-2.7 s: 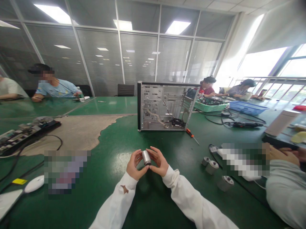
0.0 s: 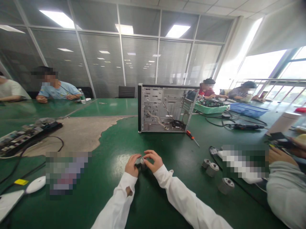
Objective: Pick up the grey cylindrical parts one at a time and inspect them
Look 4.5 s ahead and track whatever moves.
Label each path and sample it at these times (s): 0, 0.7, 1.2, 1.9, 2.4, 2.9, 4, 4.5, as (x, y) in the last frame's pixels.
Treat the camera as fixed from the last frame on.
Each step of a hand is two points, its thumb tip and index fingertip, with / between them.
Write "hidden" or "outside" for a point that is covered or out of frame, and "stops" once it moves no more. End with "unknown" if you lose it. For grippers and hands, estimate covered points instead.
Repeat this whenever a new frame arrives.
grey metal cylinder: (142, 163) (144, 164) (144, 164) (149, 166) (184, 189) (237, 195) stops
left hand: (135, 169)/(142, 157) (136, 167)/(140, 157) (136, 166)/(141, 157) (141, 168)/(145, 159) (146, 171)/(150, 161) (146, 169)/(150, 161) stops
right hand: (145, 161)/(143, 159) (160, 164)/(157, 161) (165, 160)/(161, 154) (153, 175)/(152, 157) (185, 195)/(183, 175) (242, 203)/(253, 194) (242, 193)/(241, 189) (243, 193)/(239, 190)

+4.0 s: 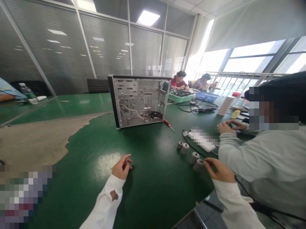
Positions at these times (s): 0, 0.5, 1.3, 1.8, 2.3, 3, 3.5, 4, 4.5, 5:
grey metal cylinder: (194, 158) (194, 158) (194, 157) (155, 163) (125, 158) (123, 158) (120, 157) (120, 159) (123, 160) (127, 161)
left hand: (128, 164)/(130, 156) (128, 164)/(130, 156) (127, 165)/(130, 156) (126, 165)/(128, 156) (125, 161)/(122, 151) (123, 158)/(117, 153) (117, 156)/(113, 155) (117, 159)/(119, 155) (121, 161)/(122, 154) (124, 161)/(125, 154)
right hand: (204, 163)/(204, 160) (205, 162)/(203, 161) (197, 159)/(195, 151) (157, 166)/(153, 158) (129, 164)/(127, 149) (135, 157)/(133, 149) (135, 157)/(132, 150) (135, 158)/(132, 151) (129, 169)/(128, 152) (129, 171)/(129, 151)

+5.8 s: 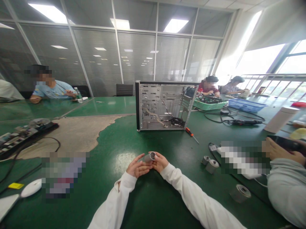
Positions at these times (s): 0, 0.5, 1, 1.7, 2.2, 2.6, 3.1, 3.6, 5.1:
grey metal cylinder: (149, 157) (151, 155) (150, 159) (144, 162) (141, 160) (146, 163) stops
left hand: (144, 162)/(144, 155) (146, 162)/(145, 157) (146, 162)/(146, 158) (141, 160)/(144, 159) (135, 157)/(144, 159) (151, 171)/(143, 156) (148, 172)/(145, 154) (149, 171)/(144, 154) (147, 170)/(144, 156)
right hand: (155, 157)/(151, 153) (156, 152)/(149, 157) (152, 159)/(151, 154) (154, 157)/(151, 155) (151, 160)/(149, 157) (149, 163)/(149, 158) (148, 167)/(149, 155) (147, 163)/(145, 159) (163, 156)/(162, 153)

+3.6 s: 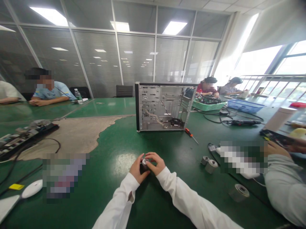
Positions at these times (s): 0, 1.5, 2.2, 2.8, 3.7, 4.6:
grey metal cylinder: (144, 164) (145, 165) (148, 169) (188, 177) (217, 181) (217, 181)
right hand: (147, 163)/(145, 159) (163, 156)/(162, 153) (151, 175)/(149, 164) (187, 180)/(186, 167) (164, 168)/(160, 169) (227, 181)/(227, 174)

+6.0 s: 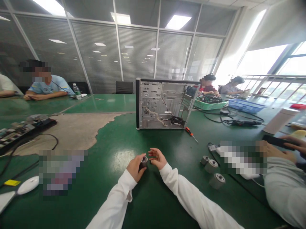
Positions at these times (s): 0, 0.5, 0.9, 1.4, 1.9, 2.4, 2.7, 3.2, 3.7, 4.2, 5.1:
grey metal cylinder: (144, 162) (144, 160) (141, 159) (145, 163) (144, 162) (142, 159) (138, 157) (143, 161) (145, 163) (144, 163) (149, 163)
left hand: (144, 168)/(145, 155) (146, 166)/(143, 155) (140, 158)/(138, 153) (143, 159)/(144, 157) (143, 160)/(145, 157) (135, 154)/(144, 158) (131, 152)/(141, 155) (141, 161)/(142, 154) (148, 170)/(143, 153) (145, 168)/(143, 152) (146, 168)/(151, 162)
right hand: (153, 162)/(151, 150) (151, 163)/(151, 152) (148, 168)/(148, 155) (146, 170)/(148, 156) (147, 168)/(149, 156) (147, 167)/(148, 156) (147, 166)/(148, 156) (149, 164)/(147, 157) (150, 162)/(148, 157) (147, 170)/(147, 154) (152, 164)/(150, 153)

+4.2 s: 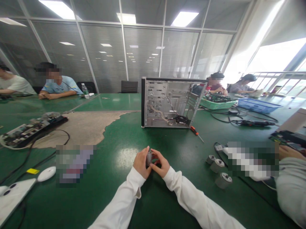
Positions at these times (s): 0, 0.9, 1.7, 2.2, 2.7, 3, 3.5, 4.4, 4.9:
grey metal cylinder: (149, 159) (154, 159) (147, 154) (144, 153) (143, 156) (146, 158) stops
left hand: (150, 164)/(148, 149) (151, 164)/(156, 158) (149, 158)/(140, 147) (140, 149)/(141, 150) (145, 160)/(144, 147) (147, 163)/(147, 147) (150, 163)/(143, 147) (140, 158)/(139, 148) (139, 157)/(136, 147)
right hand: (152, 166)/(152, 150) (157, 160)/(155, 150) (156, 160)/(153, 152) (155, 160)/(153, 152) (155, 159)/(154, 152) (154, 160)/(153, 152) (149, 157)/(147, 154) (169, 155)/(166, 152) (169, 157)/(165, 154)

